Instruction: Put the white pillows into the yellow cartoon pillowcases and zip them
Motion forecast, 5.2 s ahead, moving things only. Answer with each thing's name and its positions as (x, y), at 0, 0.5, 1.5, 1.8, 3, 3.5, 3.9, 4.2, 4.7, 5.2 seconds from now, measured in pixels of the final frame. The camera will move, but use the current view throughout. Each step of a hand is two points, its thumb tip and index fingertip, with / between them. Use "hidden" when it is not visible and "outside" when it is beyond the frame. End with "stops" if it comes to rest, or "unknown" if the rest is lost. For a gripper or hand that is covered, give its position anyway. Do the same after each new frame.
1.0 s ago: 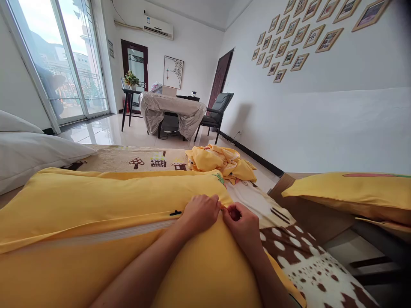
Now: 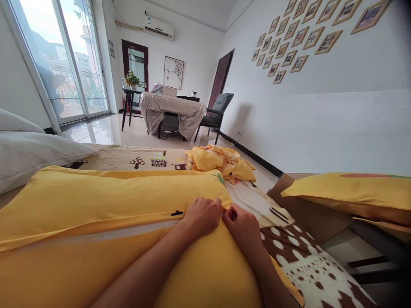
pillow in yellow cartoon pillowcase: (135, 241) (136, 243) (136, 245) (139, 243) (146, 251) (147, 242) (135, 241) (141, 240) (140, 241) (141, 232)
right hand: (224, 211)/(231, 219) (224, 215)/(229, 225) (228, 210)/(232, 217) (223, 210)/(225, 214) (226, 206)/(227, 213) (222, 206)/(223, 205) (238, 192)/(236, 189) (226, 200)/(223, 200) (222, 184)/(217, 176) (157, 187)/(163, 179)

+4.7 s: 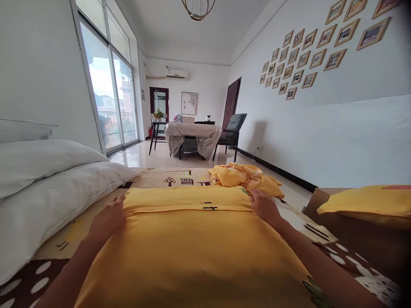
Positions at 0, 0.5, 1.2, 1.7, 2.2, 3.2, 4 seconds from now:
left hand: (123, 208)/(128, 202) (172, 194)/(172, 199) (148, 199)/(150, 197) (118, 221)/(118, 211) (198, 225)/(198, 209) (132, 227)/(131, 223) (95, 266)/(102, 254)
right hand: (248, 196)/(243, 189) (195, 198)/(197, 192) (240, 203)/(238, 195) (271, 227)/(268, 234) (195, 227)/(191, 208) (249, 220)/(245, 211) (280, 241)/(281, 250)

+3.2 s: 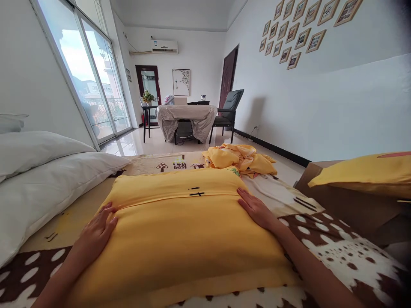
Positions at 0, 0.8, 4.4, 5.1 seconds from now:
pillow in yellow cartoon pillowcase: (181, 224) (179, 226) (174, 200) (170, 214)
left hand: (115, 216)/(117, 212) (80, 256)/(90, 243) (10, 174)/(17, 184) outside
right hand: (238, 199)/(235, 190) (268, 216)/(269, 224) (301, 143)/(295, 147) (324, 127)/(330, 117)

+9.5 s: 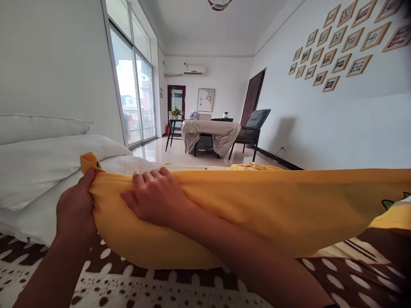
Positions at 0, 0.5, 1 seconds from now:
pillow in yellow cartoon pillowcase: (215, 218) (209, 212) (229, 214)
right hand: (123, 192)/(141, 185) (246, 180)/(252, 176) (298, 163)/(308, 183)

